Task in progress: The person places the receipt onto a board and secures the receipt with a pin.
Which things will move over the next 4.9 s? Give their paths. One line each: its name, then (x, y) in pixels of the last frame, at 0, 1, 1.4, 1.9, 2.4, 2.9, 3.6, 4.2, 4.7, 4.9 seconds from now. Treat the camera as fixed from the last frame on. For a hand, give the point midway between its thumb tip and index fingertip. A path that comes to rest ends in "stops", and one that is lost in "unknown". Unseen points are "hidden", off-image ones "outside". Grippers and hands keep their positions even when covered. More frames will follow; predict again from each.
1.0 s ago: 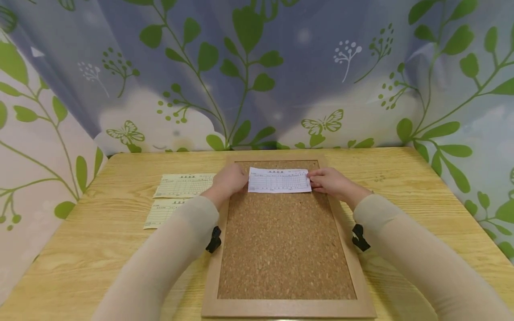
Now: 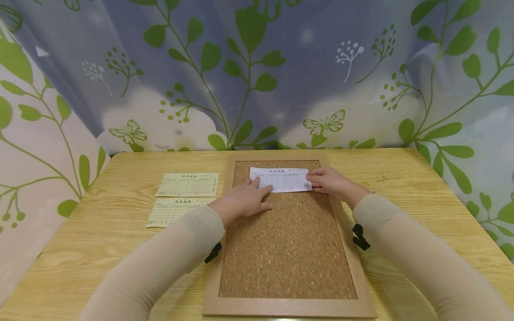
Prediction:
right hand: (305, 175) (313, 176) (319, 176) (326, 176) (330, 177) (335, 178) (342, 180) (349, 180) (360, 179) (362, 181)

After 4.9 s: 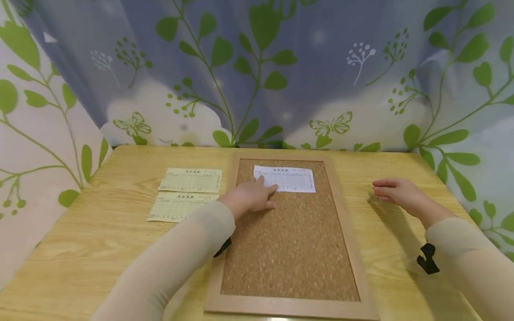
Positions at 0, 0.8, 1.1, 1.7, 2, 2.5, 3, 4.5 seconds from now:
small metal push pin: (375, 196) (375, 196) (375, 196) (375, 196) (375, 197) (376, 200) (359, 189) (321, 181)
right hand: (367, 184) (373, 188) (371, 190) (369, 194) (370, 196) (370, 199) (352, 188) (319, 180)

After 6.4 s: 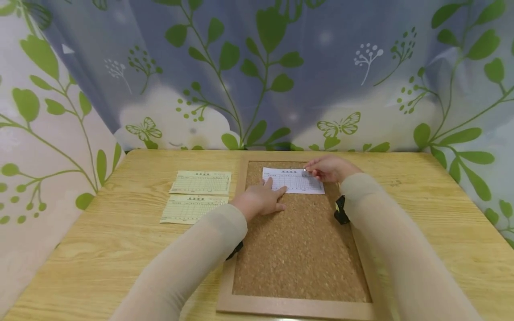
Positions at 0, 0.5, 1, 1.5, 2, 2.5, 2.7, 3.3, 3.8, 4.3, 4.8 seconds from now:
small metal push pin: (305, 170) (299, 170) (294, 170) stops
right hand: (303, 169) (297, 169) (292, 167) stops

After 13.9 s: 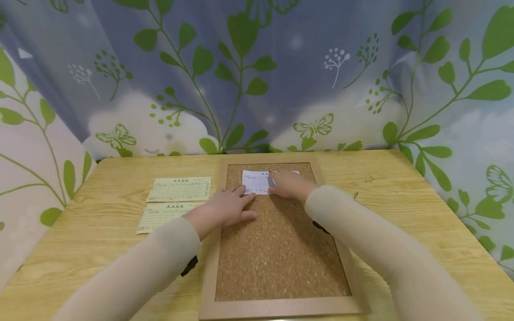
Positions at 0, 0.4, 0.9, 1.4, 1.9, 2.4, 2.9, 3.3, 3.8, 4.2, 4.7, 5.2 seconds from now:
left hand: (257, 202) (250, 200) (241, 200) (234, 202) (227, 201) (221, 203) (214, 204) unknown
right hand: (268, 180) (263, 186) (256, 191) (246, 194) (242, 196) (238, 201) (234, 203) (230, 204) (223, 208) (219, 211) (212, 212) (207, 212)

